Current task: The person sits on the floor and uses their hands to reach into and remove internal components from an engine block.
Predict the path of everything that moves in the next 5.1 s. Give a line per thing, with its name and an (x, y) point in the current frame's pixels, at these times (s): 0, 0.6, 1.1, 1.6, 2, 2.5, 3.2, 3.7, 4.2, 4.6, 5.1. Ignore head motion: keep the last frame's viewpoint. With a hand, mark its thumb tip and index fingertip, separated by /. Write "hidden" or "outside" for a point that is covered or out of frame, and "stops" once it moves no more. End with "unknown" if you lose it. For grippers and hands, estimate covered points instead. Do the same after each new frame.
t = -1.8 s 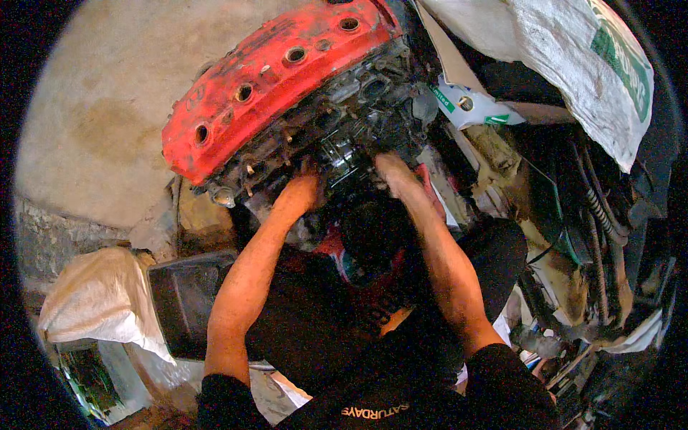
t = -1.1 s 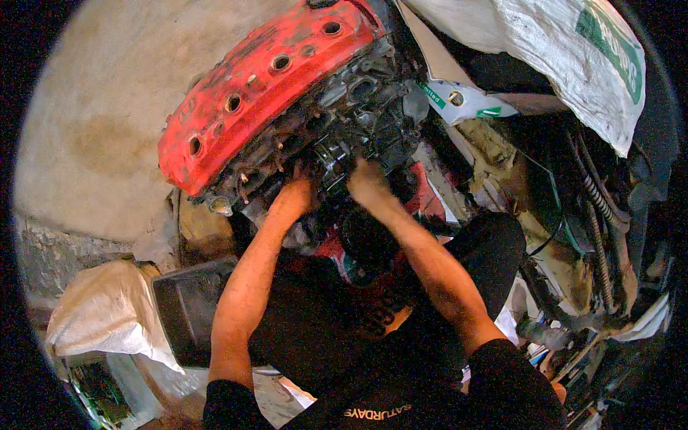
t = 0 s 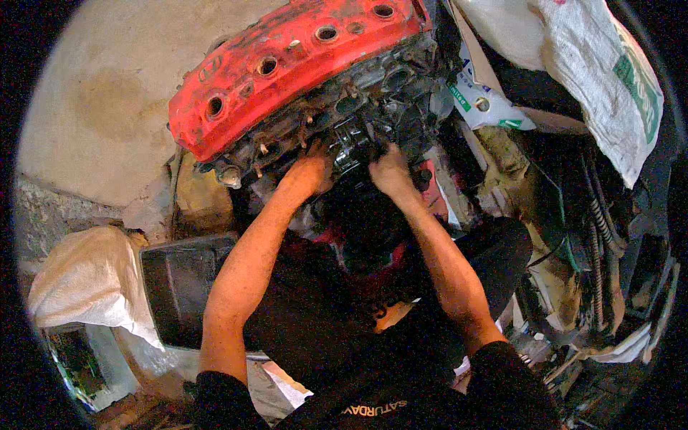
paintbrush with metal ferrule: (377, 142) (384, 132) (372, 144) (371, 150) (362, 157) (353, 161) (375, 148) (341, 164) (336, 158) (314, 157) (318, 154)
left hand: (326, 178)/(333, 157) (329, 176)/(336, 156) (331, 175)/(340, 152) (331, 168)/(331, 159) (315, 183)/(318, 170) (302, 195)/(300, 185) (305, 186)/(303, 175) (306, 185)/(306, 164) (319, 164)/(319, 148) (299, 186)/(300, 154) (283, 191)/(289, 169)
right hand: (373, 160)/(380, 152) (385, 151)/(394, 139) (382, 149)/(393, 135) (363, 164)/(373, 144) (354, 169)/(358, 153) (349, 169)/(351, 158) (356, 162)/(362, 152) (335, 174)/(345, 163) (334, 158)/(335, 145) (311, 162)/(312, 144) (317, 156)/(316, 145)

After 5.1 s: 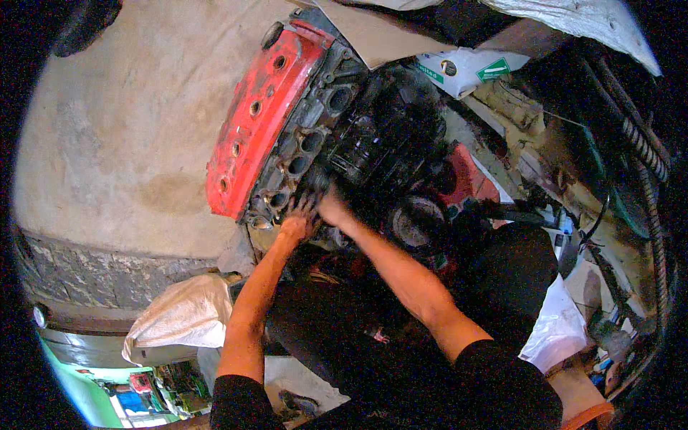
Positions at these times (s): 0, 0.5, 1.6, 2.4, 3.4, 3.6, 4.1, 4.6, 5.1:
paintbrush with metal ferrule: (323, 187) (328, 175) (335, 177) (338, 185) (336, 189) (327, 201) (319, 198) (379, 146) (366, 144)
left hand: (318, 221)/(319, 202) (318, 223)/(317, 208) (323, 222)/(321, 205) (326, 223)/(326, 209) (327, 225)/(323, 209) (323, 226)/(318, 210) (322, 240)/(309, 209) (344, 231)/(323, 202) (346, 214)/(340, 189)
right hand: (320, 189)/(320, 180) (328, 192)/(328, 190) (327, 181)/(332, 165) (334, 188)/(343, 175) (329, 189)/(338, 173) (321, 205)/(323, 187) (318, 200)/(321, 191) (375, 162)/(379, 142) (368, 161)/(372, 133)

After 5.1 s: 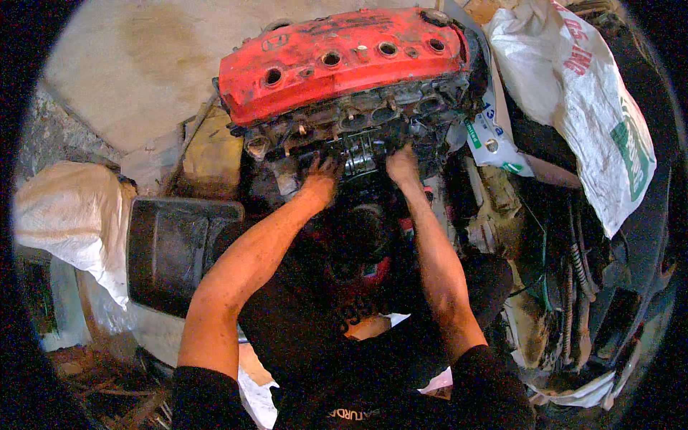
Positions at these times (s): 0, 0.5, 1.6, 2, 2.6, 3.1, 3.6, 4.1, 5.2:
paintbrush with metal ferrule: (396, 143) (355, 169) (402, 169) (418, 219) hidden hidden hidden hidden hidden
dark long-handled wire brush: hidden hidden hidden hidden hidden (457, 239) (370, 156) (352, 160) (334, 166)
left hand: (332, 187)/(343, 162) (331, 193)/(340, 173) (378, 155)/(375, 144) (409, 199)/(402, 184) (394, 261)/(392, 252) (415, 251)/(417, 244) (339, 90)/(319, 58) (336, 103)/(307, 68) (323, 102)/(291, 68)
right hand: (388, 157)/(405, 139) (364, 157)/(356, 164) (399, 165)/(396, 171) (426, 225)/(423, 218) (434, 241)/(443, 234) (455, 257)/(458, 253) (341, 171)/(354, 159) (337, 165)/(356, 164) (322, 179)/(336, 171)

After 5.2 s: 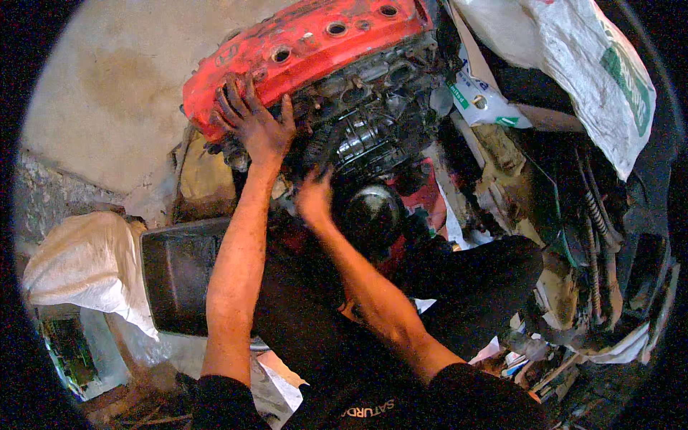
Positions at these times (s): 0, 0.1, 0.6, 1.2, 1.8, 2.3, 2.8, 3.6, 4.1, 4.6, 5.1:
dark long-handled wire brush: (326, 156) (380, 153) (366, 166) (353, 173) (407, 130) (414, 138) (383, 176) (390, 173) (421, 118) (422, 114) (435, 110)
left hand: (290, 96)/(248, 72) (314, 88)/(270, 60) (322, 102)/(262, 68) (317, 103)/(263, 71) (366, 147)/(370, 123) (340, 182)/(338, 176) (333, 183)/(330, 176) (322, 162)/(322, 159) (341, 156)/(344, 147) (336, 158)/(336, 151) (349, 154)/(348, 148)
right hand: (316, 172)/(329, 161) (357, 169)/(364, 150) (381, 186)/(381, 162) (370, 194)/(374, 175) (420, 155)/(419, 132) (428, 161)/(420, 138) (396, 198)/(386, 174) (390, 201)/(392, 178) (449, 144)/(432, 121) (448, 144)/(444, 125) (447, 144)/(449, 125)

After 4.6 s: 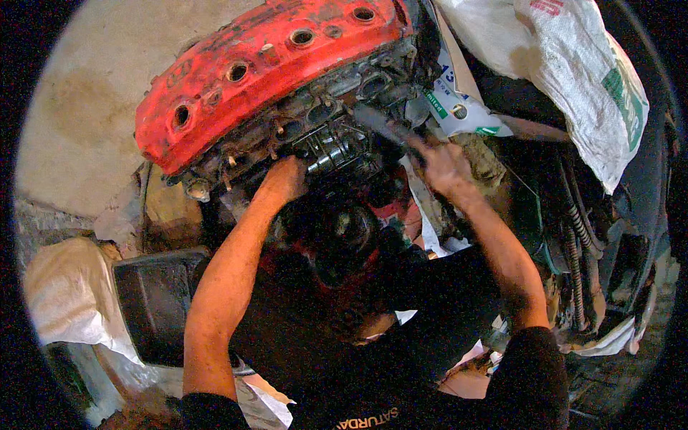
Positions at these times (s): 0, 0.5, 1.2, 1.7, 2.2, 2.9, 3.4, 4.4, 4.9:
dark long-handled wire brush: (389, 129) (404, 124) (377, 146) (345, 174) (351, 193) (419, 214) hidden hidden hidden
dark grey rag: hidden hidden hidden hidden hidden hidden (396, 237) (380, 223) (419, 150)
left hand: (298, 181)/(298, 173) (312, 177)/(310, 170) (299, 182)/(301, 176) (290, 182)/(290, 180) (293, 188)/(290, 187) (404, 236)/(404, 230) (396, 244)/(392, 238) (390, 204)/(386, 197) (384, 52)/(348, 35)
right hand: (418, 161)/(414, 140) (417, 161)/(418, 140) (394, 180)/(386, 157) (372, 201)/(365, 179) (375, 210)/(371, 186) (430, 233)/(432, 230) (400, 256)/(403, 252) (391, 211)/(386, 202) (485, 170)/(487, 122)

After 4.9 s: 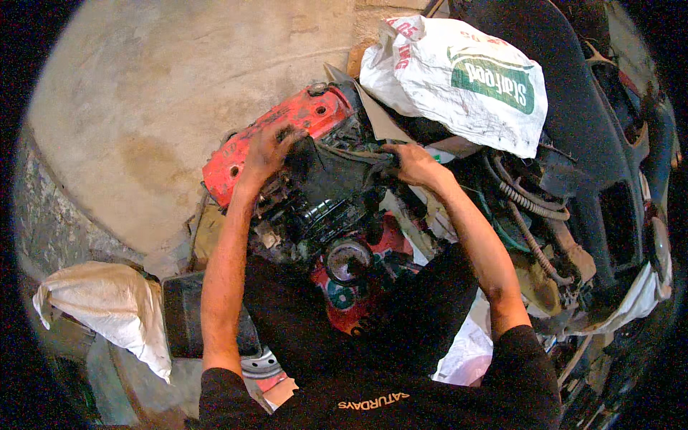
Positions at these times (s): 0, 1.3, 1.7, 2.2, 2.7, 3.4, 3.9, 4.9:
dark grey rag: (334, 169) (359, 210) (361, 217) (344, 220) (343, 201) (335, 205) (332, 190) (322, 209)
left hand: (300, 134)/(292, 131) (342, 203)/(350, 204) (316, 188)/(311, 183) (345, 211)/(342, 207) (281, 166)/(274, 151) (287, 173)/(274, 150) stops
right hand: (386, 174)/(383, 148) (373, 208)/(371, 201) (370, 197)/(372, 190) (356, 195)/(364, 184) (339, 204)/(346, 197) (322, 219)/(323, 214) (332, 197)/(334, 186) (322, 215)/(329, 209)

